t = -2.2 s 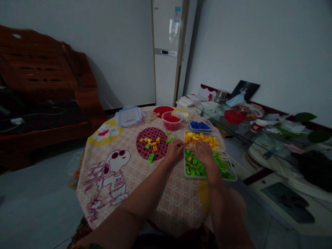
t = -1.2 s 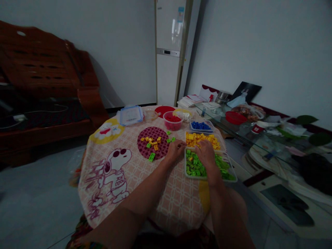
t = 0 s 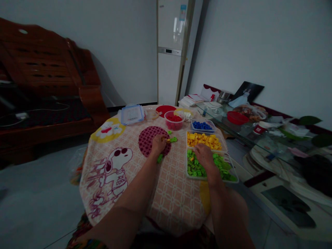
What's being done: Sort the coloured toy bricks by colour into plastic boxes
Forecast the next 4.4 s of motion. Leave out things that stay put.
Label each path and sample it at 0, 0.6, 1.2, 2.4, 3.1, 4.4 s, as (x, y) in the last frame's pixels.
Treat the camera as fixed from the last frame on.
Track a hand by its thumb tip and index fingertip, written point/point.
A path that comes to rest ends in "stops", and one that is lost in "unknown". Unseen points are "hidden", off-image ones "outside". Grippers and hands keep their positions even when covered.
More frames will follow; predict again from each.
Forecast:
yellow brick: (168, 140) (168, 141) (168, 141) (170, 140) (186, 140) hidden
left hand: (165, 139)/(167, 138) (160, 141)/(163, 138) (163, 137)/(164, 136) (166, 140)/(169, 136) (185, 143)/(187, 139) (171, 138)/(172, 135)

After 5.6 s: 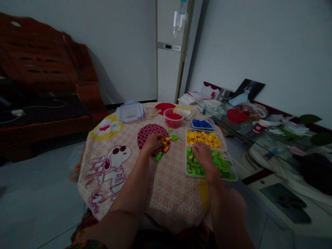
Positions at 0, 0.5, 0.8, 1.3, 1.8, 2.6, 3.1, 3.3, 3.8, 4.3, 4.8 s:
small yellow brick: hidden hidden hidden (163, 138) (178, 135) hidden hidden hidden hidden hidden hidden
small yellow brick: hidden hidden hidden hidden hidden (167, 139) (168, 139) (168, 139) (186, 138) hidden hidden
left hand: (161, 142)/(166, 140) (163, 140)/(164, 138) (163, 139)/(164, 137) (162, 137)/(161, 137) (175, 138)/(178, 134) (161, 136)/(162, 135) (165, 143)/(165, 141) (166, 144)/(164, 141) (185, 142)/(187, 137) (169, 138)/(171, 134) (165, 139)/(167, 137)
right hand: (194, 148)/(192, 148) (194, 148)/(192, 149) (194, 148)/(192, 148) (194, 148)/(192, 148) (204, 145)/(202, 149) stops

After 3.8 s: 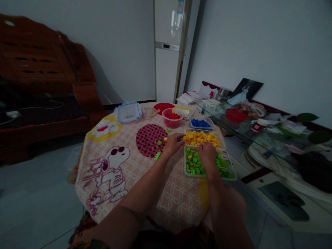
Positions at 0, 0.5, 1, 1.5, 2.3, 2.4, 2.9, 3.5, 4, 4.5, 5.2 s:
small yellow brick: (166, 139) (166, 138) (167, 136) (181, 136) hidden hidden hidden hidden hidden hidden hidden
left hand: (184, 142)/(186, 137) (168, 138)/(169, 134) (164, 139)/(166, 137) (180, 140)/(183, 135) (168, 140)/(171, 138) (168, 141)/(171, 140) (168, 142)/(171, 141) (170, 139)/(172, 137) (177, 139)/(181, 133) (168, 144)/(169, 145) (166, 150)/(168, 149)
right hand: (201, 145)/(200, 148) (201, 146)/(200, 148) (201, 146)/(200, 148) (201, 145)/(200, 148) (201, 146)/(200, 148) (201, 145)/(200, 148) (201, 146)/(200, 148) (201, 145)/(200, 148) (201, 146)/(200, 148) (198, 143)/(195, 144) (190, 156)/(189, 159)

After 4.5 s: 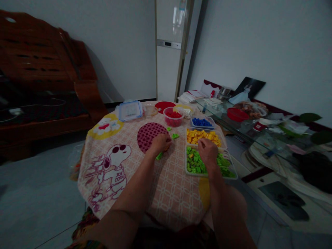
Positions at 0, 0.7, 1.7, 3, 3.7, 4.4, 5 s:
left hand: (169, 143)/(170, 143) (167, 148)/(169, 148) (165, 148)/(169, 147) (176, 133)/(175, 130) (173, 141)/(174, 142) (185, 147)/(190, 144) (171, 144)/(171, 143)
right hand: (199, 142)/(196, 143) (191, 155)/(190, 158) (199, 146)/(197, 146) stops

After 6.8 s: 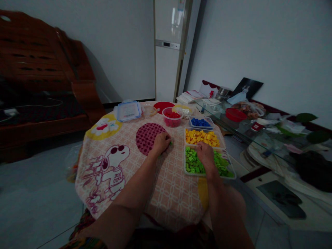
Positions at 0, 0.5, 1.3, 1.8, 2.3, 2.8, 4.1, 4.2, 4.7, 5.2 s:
long green brick: (158, 154) (158, 154) (158, 154) (158, 154) (158, 154) (158, 154) (157, 156) (157, 156) (194, 146) hidden
left hand: (169, 140)/(170, 140) (191, 155)/(192, 155) (168, 144)/(170, 144) (173, 143)/(176, 141) (177, 144)/(179, 142) (163, 149)/(163, 149) (164, 154)/(161, 153) (163, 155)/(161, 153) (189, 146)/(189, 145) (194, 158)/(195, 153)
right hand: (198, 146)/(195, 147) (199, 145)/(195, 148) (199, 146)/(195, 146) (198, 146)/(195, 146) (198, 146)/(195, 146) (198, 146)/(195, 146) (198, 146)/(195, 147) (198, 146)/(195, 146) (199, 146)/(195, 145) (228, 144)/(225, 140)

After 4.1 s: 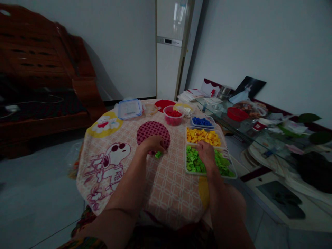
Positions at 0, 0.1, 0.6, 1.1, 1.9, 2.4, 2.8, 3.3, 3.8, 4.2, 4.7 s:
clear plastic box of green bricks: (210, 161) (210, 161) (210, 161) (207, 161) (198, 163) (192, 166) stops
long green brick: (158, 154) (158, 154) (195, 145) hidden hidden hidden hidden hidden hidden hidden hidden
left hand: (164, 152)/(161, 151) (164, 153)/(162, 152) (190, 145)/(190, 144) (195, 157)/(196, 152) (152, 125)/(152, 119) (138, 115)/(138, 115) (137, 114)/(136, 115) (137, 116)/(137, 116) (135, 117)/(136, 117) (134, 113)/(133, 114) (136, 115)/(136, 113)
right hand: (199, 145)/(196, 146) (199, 145)/(196, 145) (200, 145)/(196, 144) (230, 144)/(227, 140) (217, 150)/(215, 153) (210, 149)/(210, 155) (209, 149)/(208, 154) (206, 149)/(206, 155) stops

